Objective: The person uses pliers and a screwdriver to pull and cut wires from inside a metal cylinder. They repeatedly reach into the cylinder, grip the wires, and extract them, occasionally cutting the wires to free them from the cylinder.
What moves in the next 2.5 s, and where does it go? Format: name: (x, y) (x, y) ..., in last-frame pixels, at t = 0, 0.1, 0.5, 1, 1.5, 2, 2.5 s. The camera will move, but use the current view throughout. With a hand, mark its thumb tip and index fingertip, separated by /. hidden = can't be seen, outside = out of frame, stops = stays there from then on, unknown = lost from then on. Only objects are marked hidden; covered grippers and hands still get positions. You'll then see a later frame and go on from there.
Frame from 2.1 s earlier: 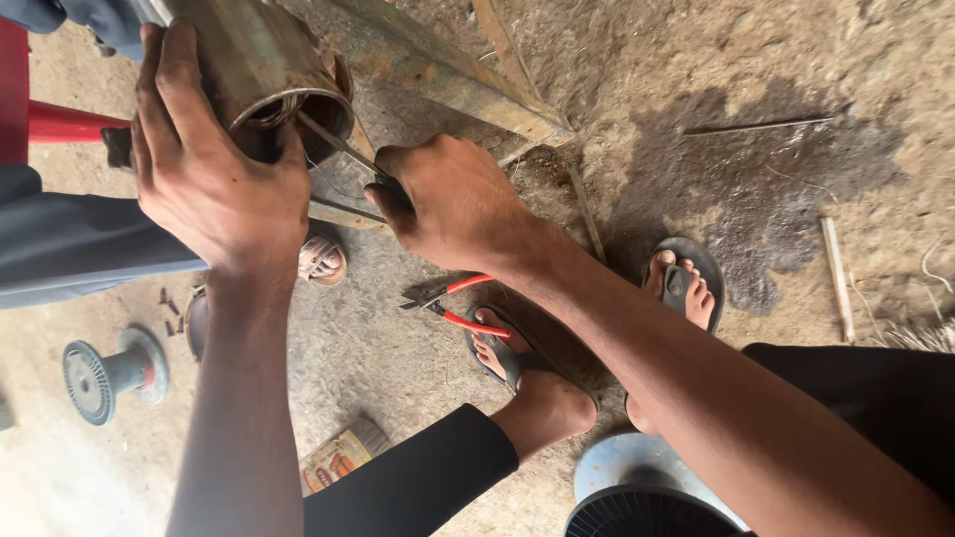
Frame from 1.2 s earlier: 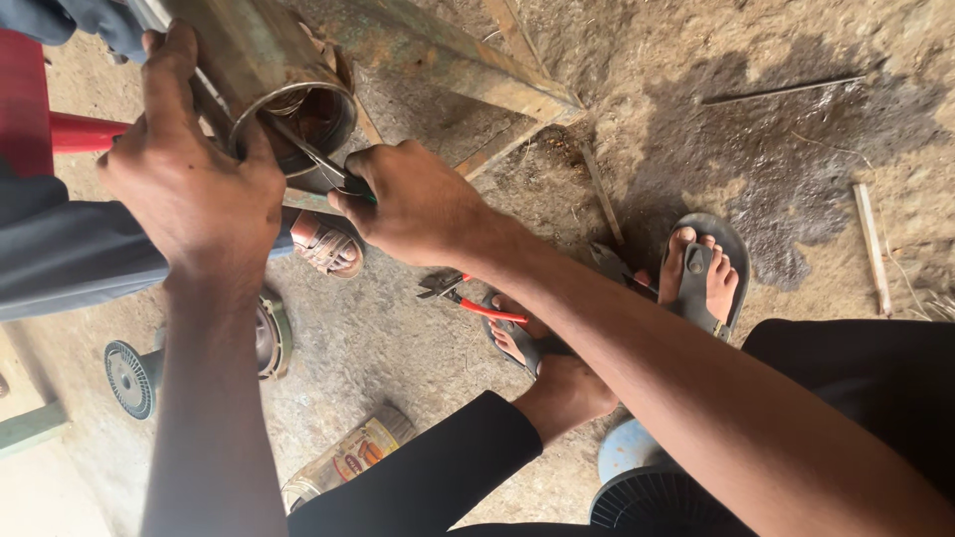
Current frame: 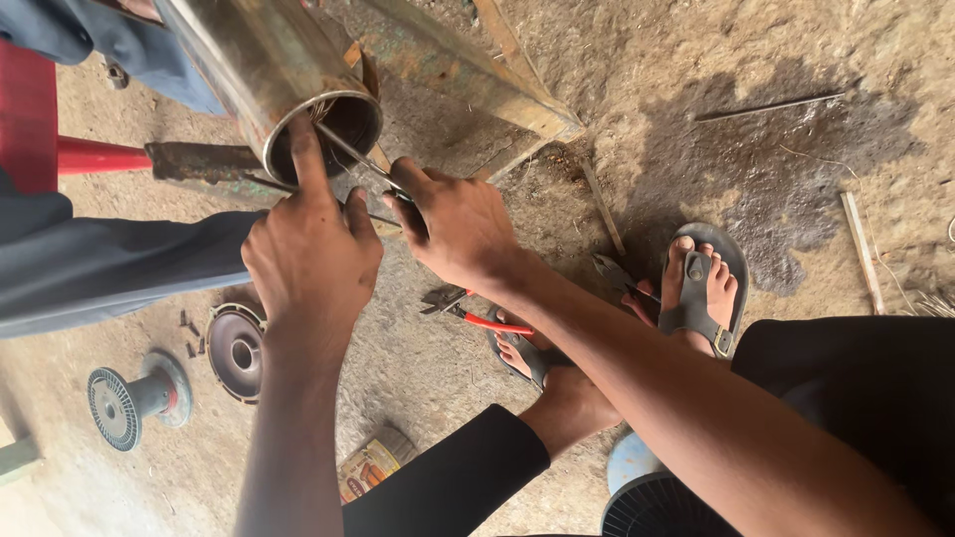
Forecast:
green-handled screwdriver: (379, 175) (383, 175) (388, 176) (381, 175) (401, 167) (409, 145) (554, 235)
left hand: (358, 194)/(285, 108) (364, 189)/(289, 110) (372, 203)/(288, 120) (357, 194)/(290, 114) (362, 184)/(298, 116) (395, 188)/(308, 114) (433, 155)/(376, 122)
right hand: (388, 196)/(404, 194) (392, 195)/(405, 195) (384, 196)/(395, 196) (393, 185)/(401, 188) (401, 197)/(410, 207) (408, 177)/(424, 181) (529, 215)/(550, 230)

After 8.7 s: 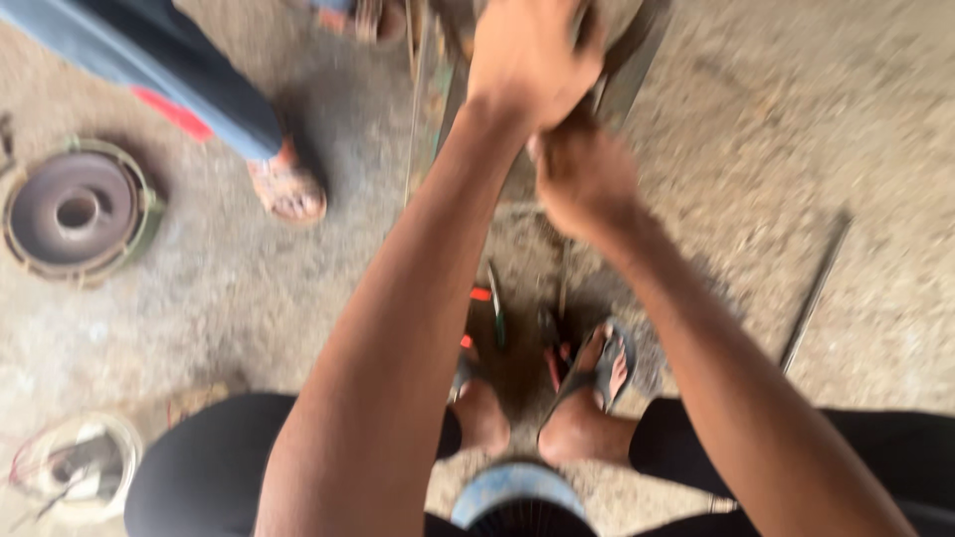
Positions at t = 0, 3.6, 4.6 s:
bundle of winding wires: hidden (523, 152) (565, 142)
right hand: (546, 136)/(552, 137) (531, 164)/(527, 154) (584, 161)/(576, 138)

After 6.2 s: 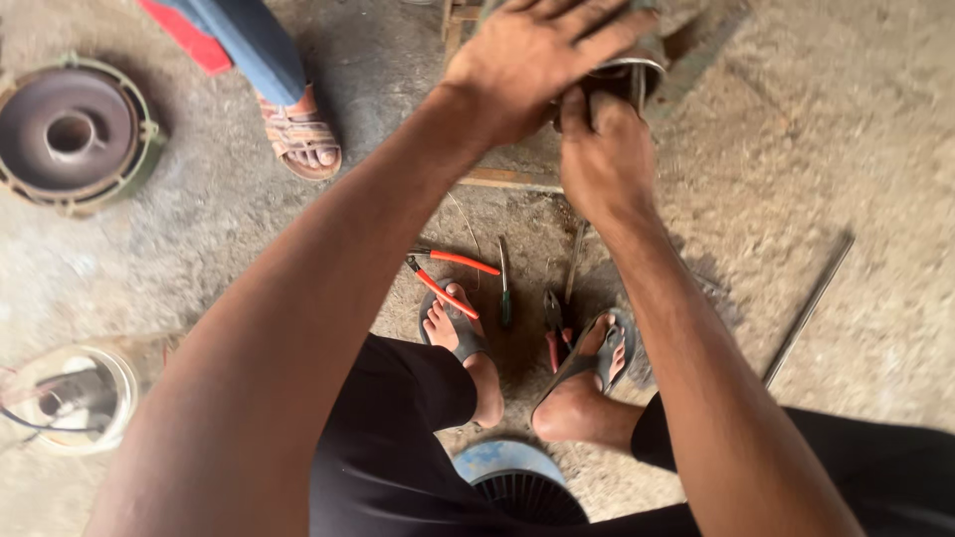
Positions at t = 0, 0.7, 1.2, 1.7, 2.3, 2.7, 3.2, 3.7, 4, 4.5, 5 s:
bundle of winding wires: (634, 90) (594, 153) (600, 149) (623, 129) (611, 167) (600, 144) (612, 159) (624, 183) (633, 182) (619, 188) (590, 173)
left hand: (572, 86)/(663, 7) (524, 134)/(542, 80) (522, 110)/(632, 6) (552, 109)/(667, 33) (556, 87)/(668, 35) (569, 66)/(664, 26) (545, 85)/(649, 25) (543, 81)/(655, 22) (541, 89)/(670, 24) (552, 73)/(672, 13) (547, 78)/(664, 17)
right hand: (573, 94)/(565, 118) (571, 149)/(562, 164) (590, 191)/(598, 174) (620, 158)/(616, 168) (581, 176)/(586, 193) (565, 156)/(544, 180) (589, 176)/(579, 198) (613, 225)/(620, 221) (634, 233)/(647, 224) (589, 215)/(587, 243) (534, 197)/(542, 222)

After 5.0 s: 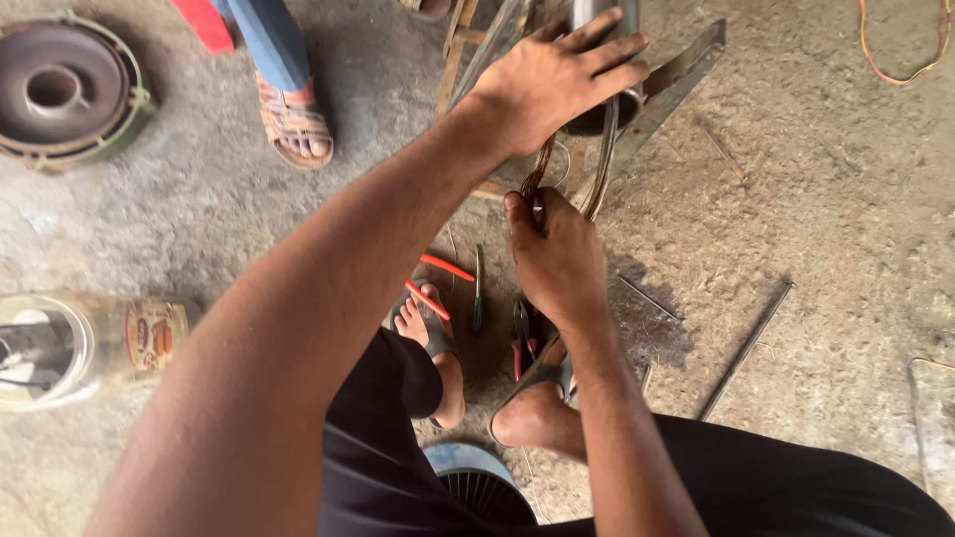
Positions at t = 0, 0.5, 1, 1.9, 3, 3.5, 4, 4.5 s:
bundle of winding wires: (567, 186) (587, 196) (600, 215) (654, 272) (606, 313) (564, 308) (547, 314) (563, 318)
left hand: (536, 101)/(641, 61) (528, 106)/(631, 67) (529, 101)/(643, 66) (514, 108)/(638, 58) (622, 249)/(614, 275) (582, 297)/(582, 301) (545, 312)/(551, 307) (563, 310)/(570, 304)
right hand: (515, 202)/(520, 227) (562, 223)/(553, 236) (578, 273)/(578, 281) (727, 357)/(701, 371) (623, 350)/(614, 351) (530, 385)/(530, 382) (538, 363)/(537, 357) (567, 349)/(555, 343)

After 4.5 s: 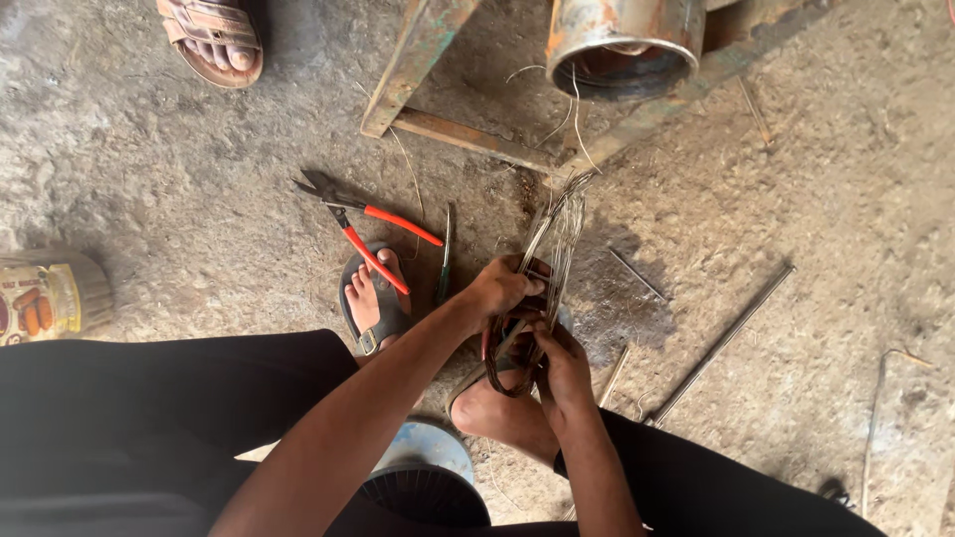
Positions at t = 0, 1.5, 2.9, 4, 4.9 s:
bundle of winding wires: (540, 291) (509, 309) (475, 303) stops
left hand: (542, 283)/(551, 276) (468, 273)/(472, 285) (485, 308)/(475, 306) (484, 312)/(473, 305) (483, 317)/(475, 309)
right hand: (541, 329)/(529, 317) (537, 314)/(526, 313) (499, 283)/(500, 282) (504, 281)/(506, 276) (498, 281)/(500, 274)

